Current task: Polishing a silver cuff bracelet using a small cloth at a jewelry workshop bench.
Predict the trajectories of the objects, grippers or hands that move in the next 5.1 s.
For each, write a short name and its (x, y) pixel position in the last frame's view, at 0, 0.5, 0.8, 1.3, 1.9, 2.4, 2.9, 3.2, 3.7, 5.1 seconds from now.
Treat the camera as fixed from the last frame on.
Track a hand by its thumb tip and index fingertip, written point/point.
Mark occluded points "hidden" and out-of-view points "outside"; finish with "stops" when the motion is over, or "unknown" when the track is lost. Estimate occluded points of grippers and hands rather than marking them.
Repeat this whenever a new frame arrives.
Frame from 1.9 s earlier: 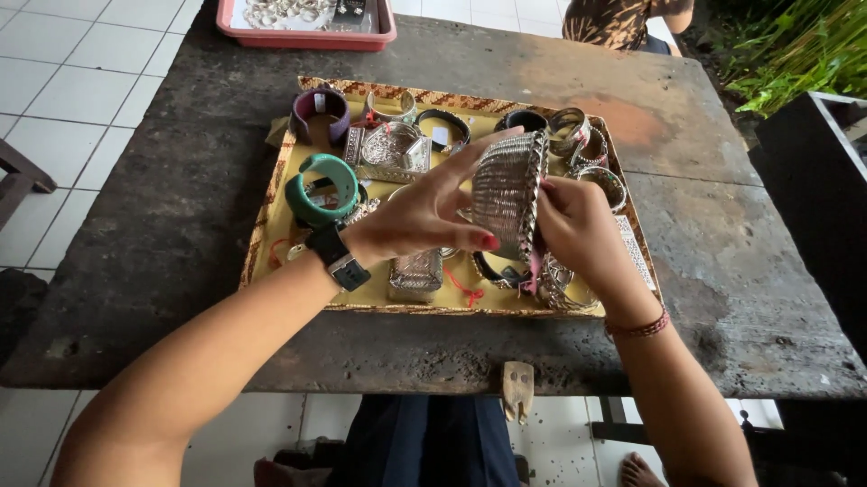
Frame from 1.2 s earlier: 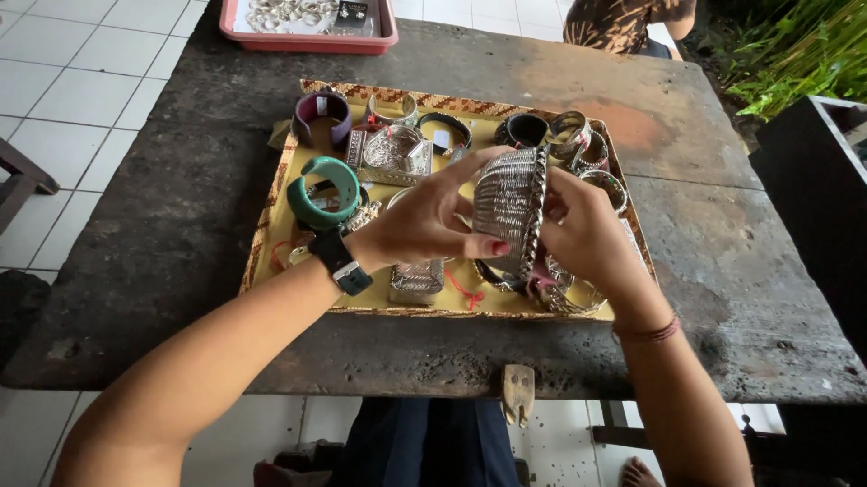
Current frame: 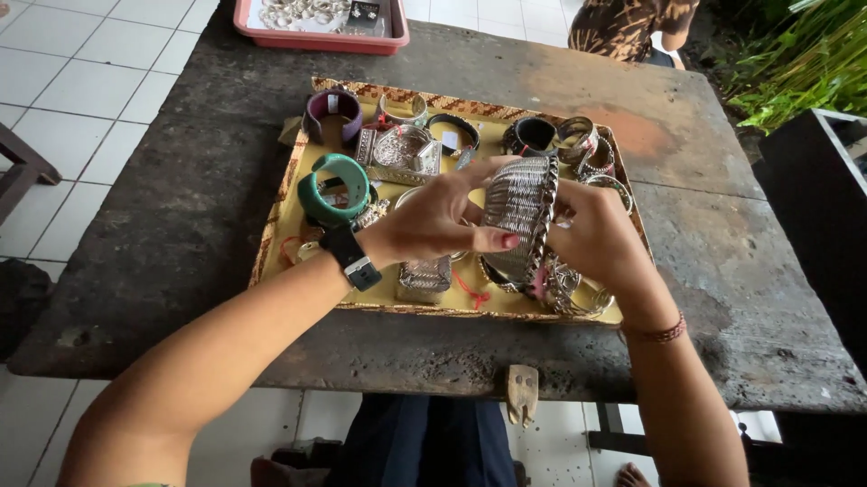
woven silver bowl: (520, 221) (520, 229) (523, 235) (515, 238) (513, 225) (514, 174) (504, 175) (510, 180) stops
maroon polishing cloth: (539, 281) (539, 279) (543, 269) (535, 262) (528, 256) (620, 180) (540, 227) (534, 212) (529, 221) (518, 225)
left hand: (514, 251)/(530, 165) (518, 238)/(535, 181) (516, 246)/(528, 186) (505, 232)/(519, 212) (501, 206)/(504, 225) (509, 232)/(498, 122) (518, 238)/(492, 123) (521, 252)/(502, 129) (524, 251)/(499, 130) (497, 220)/(518, 147)
right hand: (549, 226)/(543, 223) (567, 221)/(561, 203) (579, 214)/(550, 179) (570, 208)/(559, 194) (566, 195)/(560, 198) (632, 159)/(612, 154) (538, 219)/(548, 168) (539, 196)/(545, 217) (533, 223)/(538, 211) (507, 211)/(504, 178)

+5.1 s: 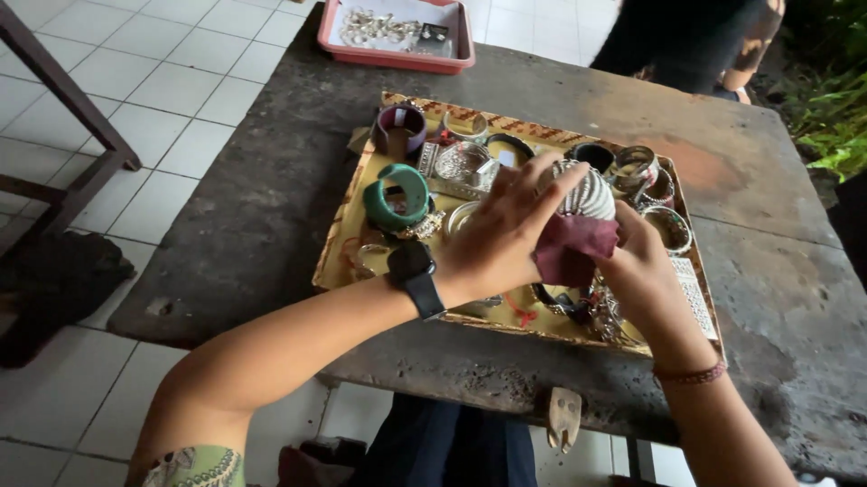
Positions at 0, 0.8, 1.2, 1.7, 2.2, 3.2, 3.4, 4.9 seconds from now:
woven silver bowl: (572, 206) (571, 215) (573, 210) (574, 209) (572, 209) (563, 205) (566, 204) (572, 227)
maroon polishing cloth: (573, 246) (580, 255) (562, 253) (574, 260) (572, 247) (583, 240) (566, 240) (556, 259)
left hand: (549, 240)/(582, 170) (577, 274)/(574, 169) (559, 262)/(573, 168) (547, 247)/(575, 154) (527, 246)/(573, 154) (569, 261)/(558, 154) (567, 253)/(563, 156) unknown
right hand: (564, 231)/(562, 199) (582, 251)/(559, 196) (580, 246)/(571, 198) (572, 275)/(575, 178) (569, 241)/(558, 212) (600, 233)/(592, 169) (575, 228)/(580, 179) (553, 253)/(577, 207)

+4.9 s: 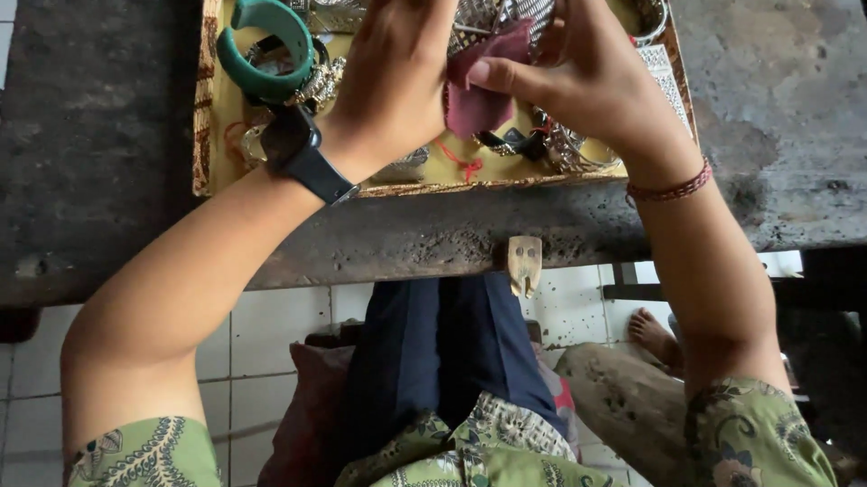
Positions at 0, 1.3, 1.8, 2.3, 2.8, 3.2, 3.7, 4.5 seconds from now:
woven silver bowl: (496, 30) outside (498, 8) (501, 8) (498, 12) (495, 19) (498, 28) (493, 19)
maroon polishing cloth: (484, 84) (500, 66) (519, 69) (491, 70) (551, 56) (552, 45) (528, 29) (525, 49)
right hand: (476, 76)/outside (496, 48)/outside (518, 62)/outside (477, 61)/outside (536, 55)/outside (555, 49)/outside outside/(527, 28) (534, 23)/(554, 48)

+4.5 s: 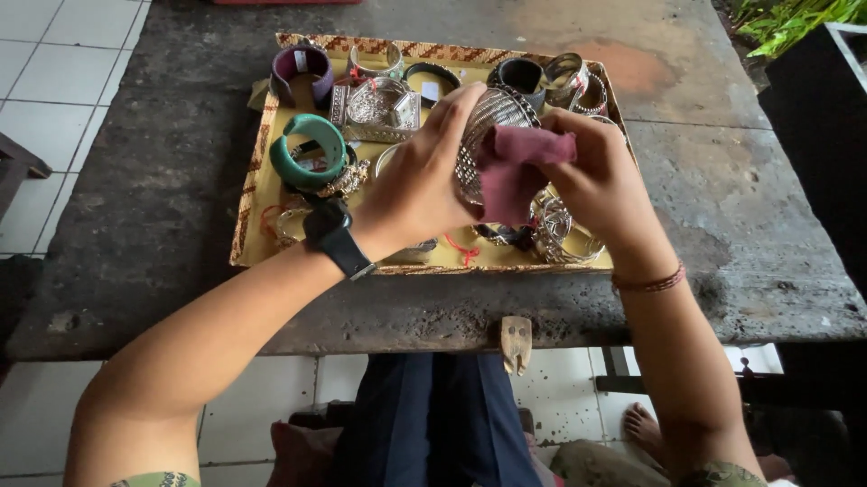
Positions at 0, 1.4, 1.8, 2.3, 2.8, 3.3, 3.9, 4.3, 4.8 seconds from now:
maroon polishing cloth: (518, 169) (524, 155) (526, 157) (523, 164) (515, 164) (512, 164) (502, 162) (495, 185) (496, 177)
left hand: (503, 213)/(474, 85) (503, 215)/(489, 83) (503, 213)/(492, 84) (499, 207)/(502, 79) (504, 211)/(499, 81) (484, 196)/(487, 78) (486, 202)/(493, 81) (467, 181)/(478, 79) (465, 179)/(476, 72)
right hand: (524, 152)/(539, 170) (530, 129)/(515, 129) (531, 128)/(509, 121) (530, 141)/(521, 148) (524, 145)/(519, 148) (523, 147)/(515, 154) (515, 147)/(507, 153) (491, 169)/(489, 157) (500, 156)/(498, 153)

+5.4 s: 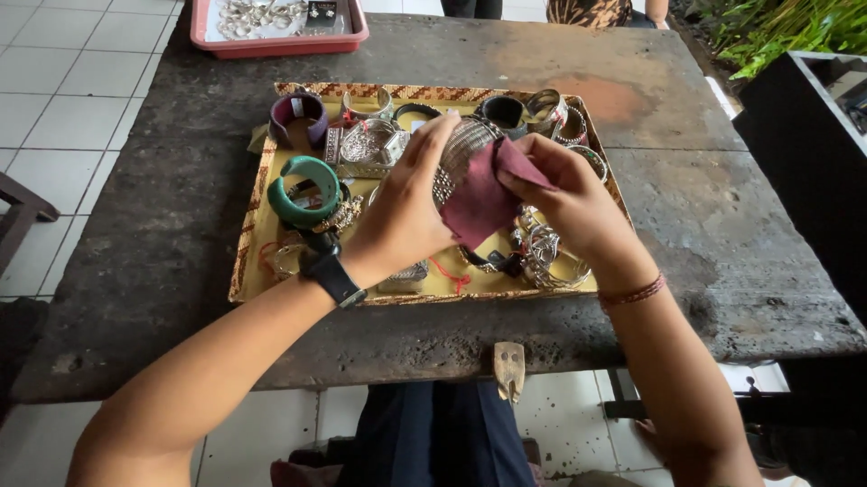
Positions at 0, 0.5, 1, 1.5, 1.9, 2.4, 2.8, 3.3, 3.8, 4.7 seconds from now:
maroon polishing cloth: (489, 191) (489, 195) (500, 180) (503, 172) (564, 138) (538, 196) (514, 184) (518, 180) (520, 174) (502, 177)
left hand: (478, 221)/(457, 116) (461, 211)/(453, 111) (485, 225)/(463, 112) (487, 236)/(479, 120) (484, 219)/(448, 107) (488, 224)/(455, 108) (490, 222)/(463, 110) (489, 227)/(464, 114) (489, 234)/(475, 124) (485, 224)/(484, 133)
right hand: (501, 174)/(495, 170) (497, 174)/(492, 170) (510, 160)/(501, 168) (521, 141)/(504, 142) (595, 125)/(584, 105) (541, 171)/(535, 146) (509, 164)/(501, 183) (515, 168)/(493, 193) (521, 160)/(505, 187) (490, 187)/(489, 193)

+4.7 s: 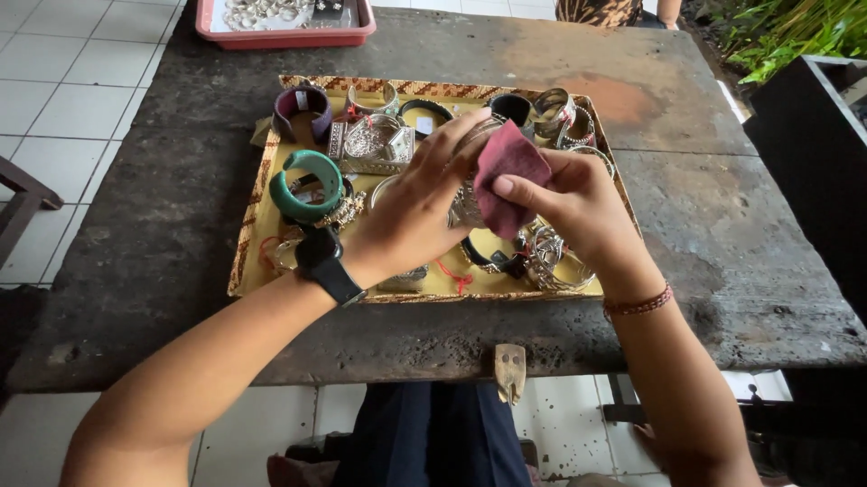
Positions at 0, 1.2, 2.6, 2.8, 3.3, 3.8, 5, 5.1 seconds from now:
woven silver bowl: (485, 173) (478, 176) (486, 179) (494, 191) (487, 184) (485, 184) (481, 177) (480, 174)
maroon polishing cloth: (509, 176) (506, 181) (537, 173) (539, 177) (527, 176) (526, 177) (525, 174) (523, 170)
left hand: (490, 224)/(492, 130) (491, 230)/(494, 134) (482, 220)/(507, 150) (479, 223)/(517, 167) (476, 224)/(504, 140) (477, 222)/(500, 135) (492, 228)/(491, 128) (493, 229)/(491, 125)
right hand: (497, 186)/(495, 192) (503, 195)/(491, 187) (542, 166)/(521, 192) (540, 157)/(533, 201) (520, 186)/(509, 186) (525, 189)/(512, 191) (528, 184)/(510, 182) (524, 180)/(507, 184)

